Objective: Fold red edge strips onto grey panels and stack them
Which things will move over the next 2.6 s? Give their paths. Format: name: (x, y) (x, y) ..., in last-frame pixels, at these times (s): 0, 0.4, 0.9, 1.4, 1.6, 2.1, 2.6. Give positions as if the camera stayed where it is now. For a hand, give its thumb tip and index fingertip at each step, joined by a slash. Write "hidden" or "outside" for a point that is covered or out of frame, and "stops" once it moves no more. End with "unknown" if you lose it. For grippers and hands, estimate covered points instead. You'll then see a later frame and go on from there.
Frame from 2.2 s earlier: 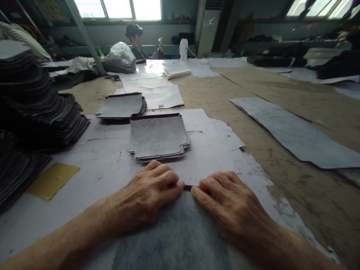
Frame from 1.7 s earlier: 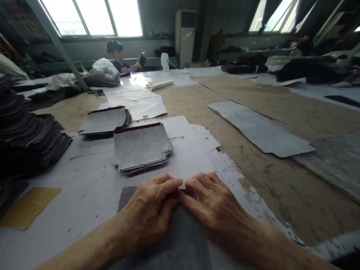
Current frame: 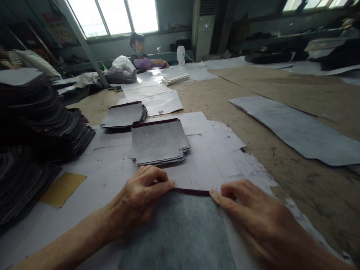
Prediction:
grey panel with red edge strip: (179, 234) (165, 236) (159, 231) (154, 227) (154, 226) stops
left hand: (160, 187)/(179, 185) (161, 193)/(176, 195) (143, 194)/(161, 192) (140, 196)/(157, 193) (132, 193)/(149, 192) (134, 199)/(148, 199) (130, 216)/(136, 223)
right hand: (234, 203)/(215, 199) (195, 194)/(181, 196) (187, 203)/(175, 196) (167, 203)/(158, 195) (170, 201)/(159, 195) (158, 198)/(148, 197) (159, 200)/(143, 190)

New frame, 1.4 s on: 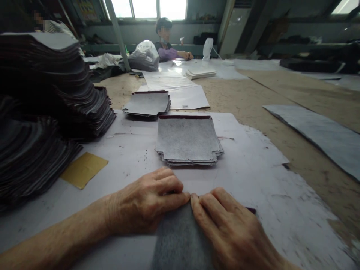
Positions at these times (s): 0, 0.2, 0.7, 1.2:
left hand: (171, 198)/(192, 200) (160, 192)/(181, 195) (164, 200)/(177, 202) (160, 219)/(165, 228)
right hand: (208, 215)/(190, 201) (210, 213)/(191, 201) (196, 207)/(178, 201) (193, 207)/(173, 191)

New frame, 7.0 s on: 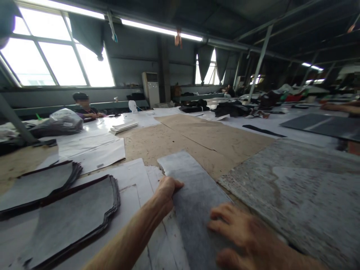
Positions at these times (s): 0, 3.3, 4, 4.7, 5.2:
thin pile of flat grey panels: (197, 202) (201, 195) stops
left hand: (175, 170)/(176, 172) (120, 261)/(129, 251) outside/(129, 258) outside/(124, 260) outside
right hand: (219, 245)/(208, 222) outside (143, 267)/(127, 259) (141, 268)/(125, 260) outside

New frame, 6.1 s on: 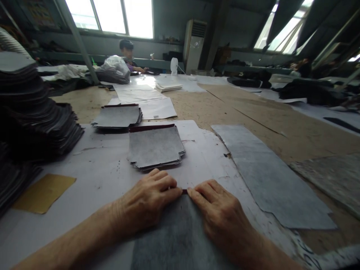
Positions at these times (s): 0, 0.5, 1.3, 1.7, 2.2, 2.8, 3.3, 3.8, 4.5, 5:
grey panel with red edge strip: (177, 235) (175, 236) (168, 229) (165, 226) (163, 225) (161, 224) (160, 224) (159, 228) (165, 227) (157, 207)
left hand: (171, 194)/(184, 195) (156, 194)/(172, 197) (141, 196)/(157, 199) (143, 200)/(151, 204) (134, 195)/(147, 200) (129, 204)/(139, 209) (129, 205)/(137, 210) (128, 205)/(137, 210) (140, 207)/(149, 209) (147, 185)/(148, 193)
right hand: (204, 201)/(186, 195) (198, 202)/(182, 194) (178, 200)/(165, 192) (166, 199)/(159, 200) (165, 196)/(151, 193) (166, 196)/(142, 191) (166, 197)/(143, 191) (166, 194)/(144, 190) (165, 194)/(159, 197) (175, 184)/(176, 194)

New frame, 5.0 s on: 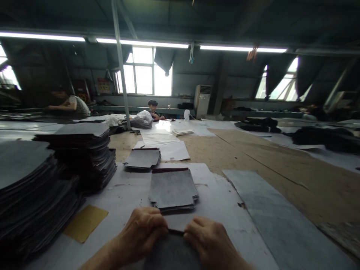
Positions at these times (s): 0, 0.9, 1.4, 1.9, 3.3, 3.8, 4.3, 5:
grey panel with red edge strip: (173, 254) (175, 191) (172, 188) stops
left hand: (165, 227)/(165, 236) (160, 170)/(160, 173) (156, 168)/(158, 164) (190, 235)/(199, 225) (293, 259)/(272, 240) (198, 232)/(194, 230) (201, 242)/(209, 234) (202, 240)/(217, 247)
right hand: (189, 231)/(191, 243) (188, 167)/(191, 170) (193, 166)/(195, 163) outside (229, 228)/(226, 210) unknown

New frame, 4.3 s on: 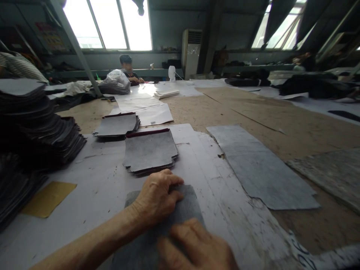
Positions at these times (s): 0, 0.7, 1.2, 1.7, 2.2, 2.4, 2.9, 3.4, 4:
grey panel with red edge strip: (164, 231) (173, 231) (173, 231) (166, 231) (160, 230) (161, 230) (149, 230) (143, 232) (135, 231)
left hand: (179, 192)/(187, 185) (179, 192)/(194, 194) (181, 193)/(191, 197) (165, 193)/(180, 195) (162, 199)/(174, 200) (163, 198)/(172, 200) (145, 198)/(159, 199) (135, 203)/(149, 204) (119, 204)/(131, 209)
right hand: (186, 236)/(172, 228) (213, 204)/(195, 194) (212, 198)/(194, 188) (206, 201)/(191, 197) (199, 203)/(184, 200) (209, 187)/(198, 189) (177, 202)/(167, 195) (168, 205)/(159, 196) (154, 205)/(141, 198)

